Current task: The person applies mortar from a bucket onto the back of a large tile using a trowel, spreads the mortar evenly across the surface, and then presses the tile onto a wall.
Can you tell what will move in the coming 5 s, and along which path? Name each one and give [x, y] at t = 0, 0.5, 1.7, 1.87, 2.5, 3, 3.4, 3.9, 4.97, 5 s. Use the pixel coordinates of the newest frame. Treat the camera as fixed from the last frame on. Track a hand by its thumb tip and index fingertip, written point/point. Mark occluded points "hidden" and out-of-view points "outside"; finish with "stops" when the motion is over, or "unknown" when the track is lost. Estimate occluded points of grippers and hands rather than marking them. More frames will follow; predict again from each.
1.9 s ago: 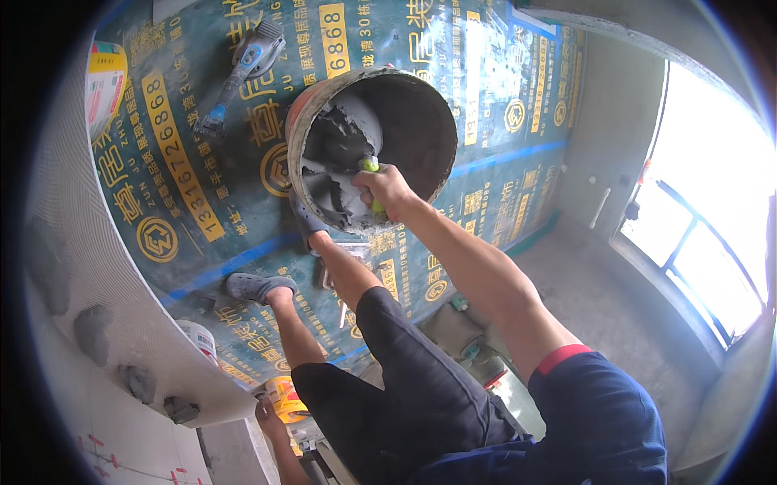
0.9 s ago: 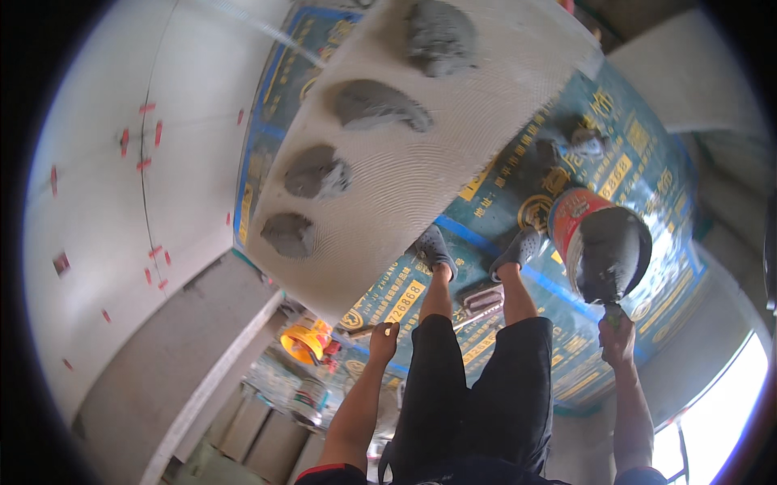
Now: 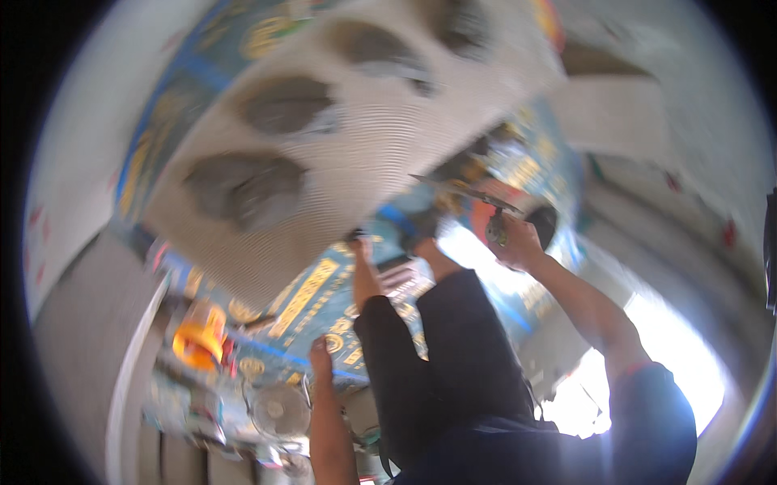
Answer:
green-handled trowel: [476, 198] [564, 241] [526, 230] [529, 235] [602, 232] [550, 71] [538, 88] [479, 56] [535, 78] [545, 74]
left hand: [321, 340]/[325, 337] [324, 308]/[321, 311] [319, 266]/[300, 265] [312, 263]/[296, 261] [299, 300]/[289, 299] [297, 315]/[296, 315] [342, 208]/[321, 206] [352, 207]/[314, 208] stops
right hand: [492, 243]/[496, 225] [562, 259]/[563, 259] [518, 233]/[516, 235] [519, 237]/[517, 242] [591, 259]/[582, 254] [505, 81]/[500, 93] [562, 90]/[550, 107] [497, 77]/[511, 90] [550, 102]/[563, 104] [556, 96]/[570, 101]

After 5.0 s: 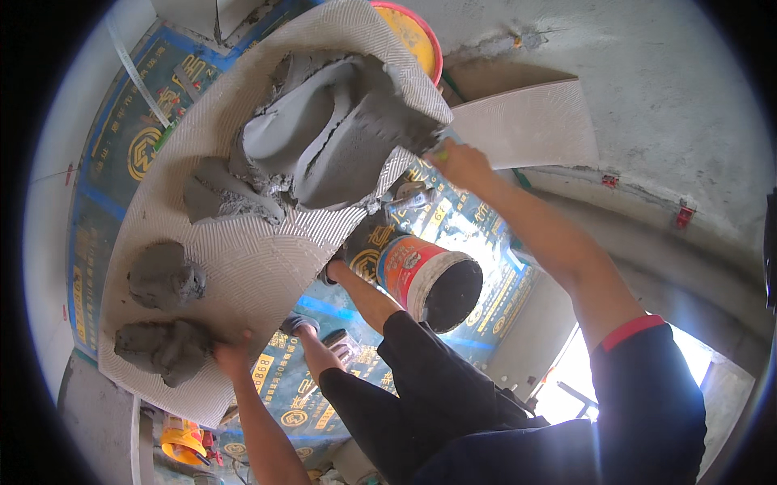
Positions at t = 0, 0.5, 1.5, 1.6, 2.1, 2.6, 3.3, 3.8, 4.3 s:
green-handled trowel: [410, 130] [403, 169] [364, 212] [399, 190] [409, 145] [443, 157] [334, 305] [331, 295] [440, 146]
left hand: [249, 334]/[222, 342] [240, 343]/[212, 345] [230, 348]/[205, 347] [230, 348]/[203, 346] [228, 349]/[206, 346] [228, 355]/[210, 359] [241, 342]/[213, 340] [241, 330]/[214, 331] [232, 334]/[209, 338]
right hand: [426, 157]/[448, 152] [424, 195]/[441, 183] [382, 258]/[395, 236] [407, 233]/[422, 224] [420, 179]/[409, 197] [456, 184]/[450, 194] [371, 310]/[369, 293] [360, 313]/[365, 293] [437, 175]/[436, 184]

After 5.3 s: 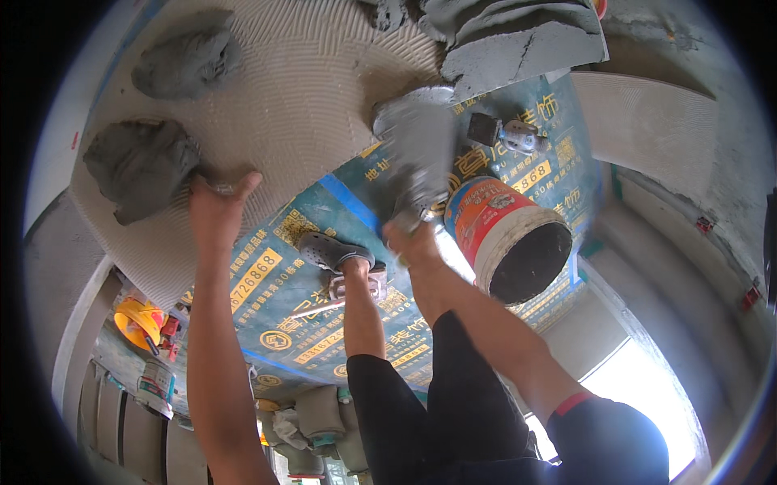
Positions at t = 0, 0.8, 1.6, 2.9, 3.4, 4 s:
green-handled trowel: [420, 164] [257, 281] [209, 314] outside [563, 19] outside
left hand: [250, 179]/[210, 176] [317, 388]/[320, 392] [349, 385]/[354, 388] [290, 169]/[277, 181] [291, 141]/[262, 156] [292, 146]/[264, 160]
right hand: [387, 226]/[390, 226] [273, 335]/[285, 325] [237, 358]/[244, 347] [558, 16]/[562, 36] [586, 51]/[591, 60] [590, 2]/[587, 18]

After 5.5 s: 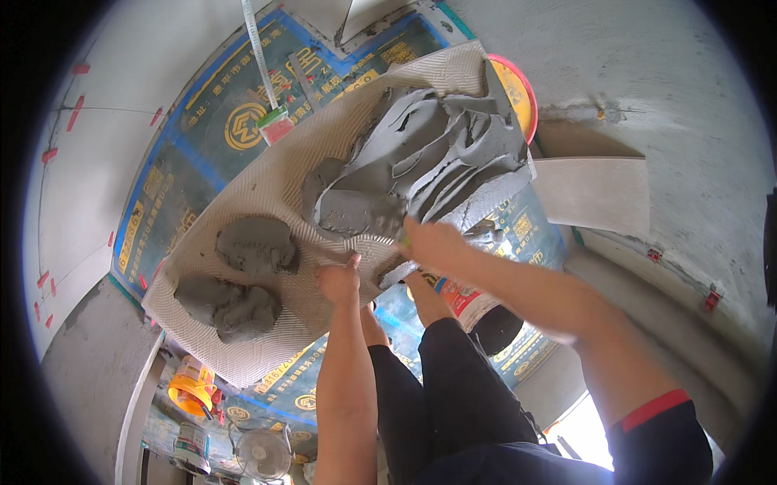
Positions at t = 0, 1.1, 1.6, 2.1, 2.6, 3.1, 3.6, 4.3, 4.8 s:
green-handled trowel: [368, 217] [403, 213] [455, 155] [486, 131] [498, 78] [484, 43] [446, 58] [408, 71] [385, 113]
left hand: [359, 258]/[328, 273] [354, 261]/[333, 268] [349, 270]/[320, 274] [338, 280]/[315, 278] [346, 280]/[322, 280] [344, 281]/[316, 282] [349, 281]/[317, 281] [355, 274]/[322, 276] [358, 272]/[326, 279]
right hand: [396, 242]/[416, 226] [423, 248]/[448, 239] [485, 186]/[502, 181] [515, 160]/[526, 154] [518, 100]/[525, 101] [506, 71]/[517, 70] [480, 84]/[485, 82] [449, 102]/[458, 92] [432, 128]/[443, 140]

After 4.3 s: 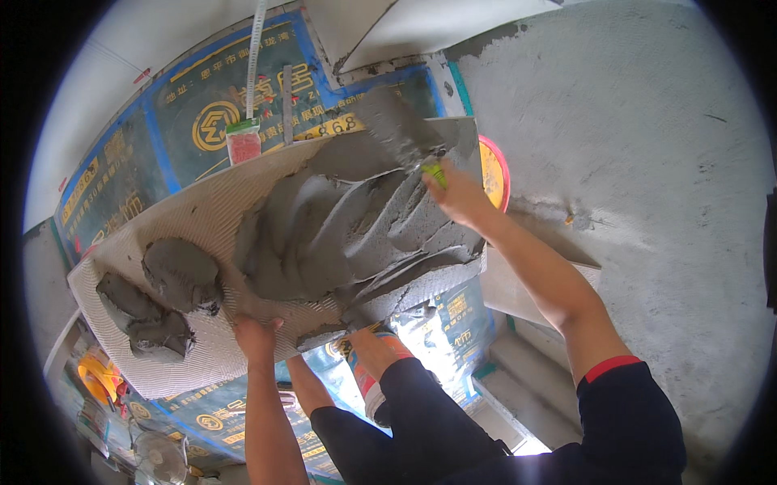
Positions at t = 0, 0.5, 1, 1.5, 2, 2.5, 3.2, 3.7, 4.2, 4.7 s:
green-handled trowel: [398, 133] [357, 180] [341, 216] [412, 248] [376, 318] [437, 298] [474, 289] [501, 254] [490, 217] [484, 178]
left hand: [280, 323]/[247, 314] [284, 322]/[250, 319] [283, 321]/[256, 318] [272, 316]/[242, 308] [269, 315]/[240, 307] [251, 317]/[228, 310] [245, 317]/[227, 307] [239, 318]/[218, 306] [254, 326]/[238, 314] [243, 332]/[216, 320]
right hand: [427, 182]/[440, 172] [400, 215]/[408, 227] [369, 256]/[389, 247] [423, 285]/[431, 285] [390, 357]/[398, 345] [444, 328]/[430, 339] [474, 326]/[482, 326] [489, 290]/[494, 291] [492, 255]/[496, 255] [501, 206]/[482, 214]

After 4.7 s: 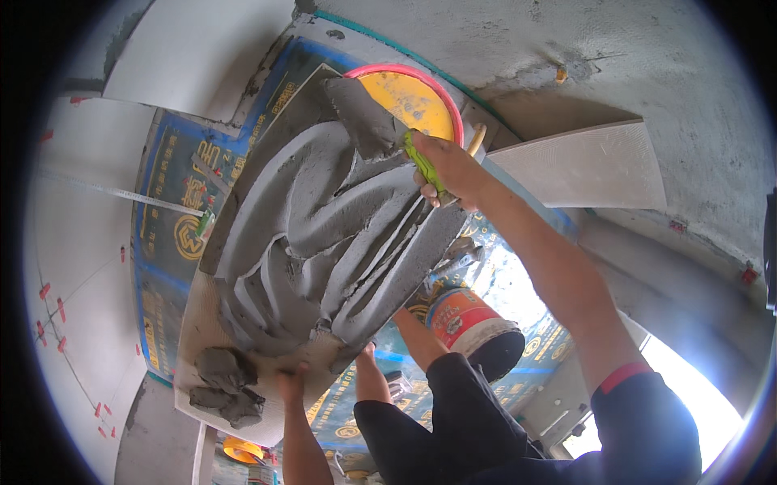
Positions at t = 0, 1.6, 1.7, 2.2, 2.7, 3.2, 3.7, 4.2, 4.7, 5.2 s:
green-handled trowel: [374, 124] [315, 102] [223, 163] [262, 289] [312, 302] [343, 346] [439, 270] [463, 249] [461, 254] [425, 239]
left hand: [306, 367]/[286, 367] [316, 359]/[302, 363] [312, 361]/[300, 368] [315, 353]/[295, 355] [303, 352]/[289, 354] [322, 417]/[319, 419] [333, 440]/[332, 444] [339, 439]/[338, 442] [345, 440]/[344, 443] [354, 446]/[353, 450]
right hand: [417, 139]/[410, 159] [272, 162]/[298, 151] [235, 177]/[249, 187] [309, 304]/[322, 281] [353, 329]/[365, 317] [370, 373]/[382, 360] [417, 324]/[421, 310] [471, 292]/[483, 280] [466, 290]/[463, 294] [459, 278]/[467, 268]

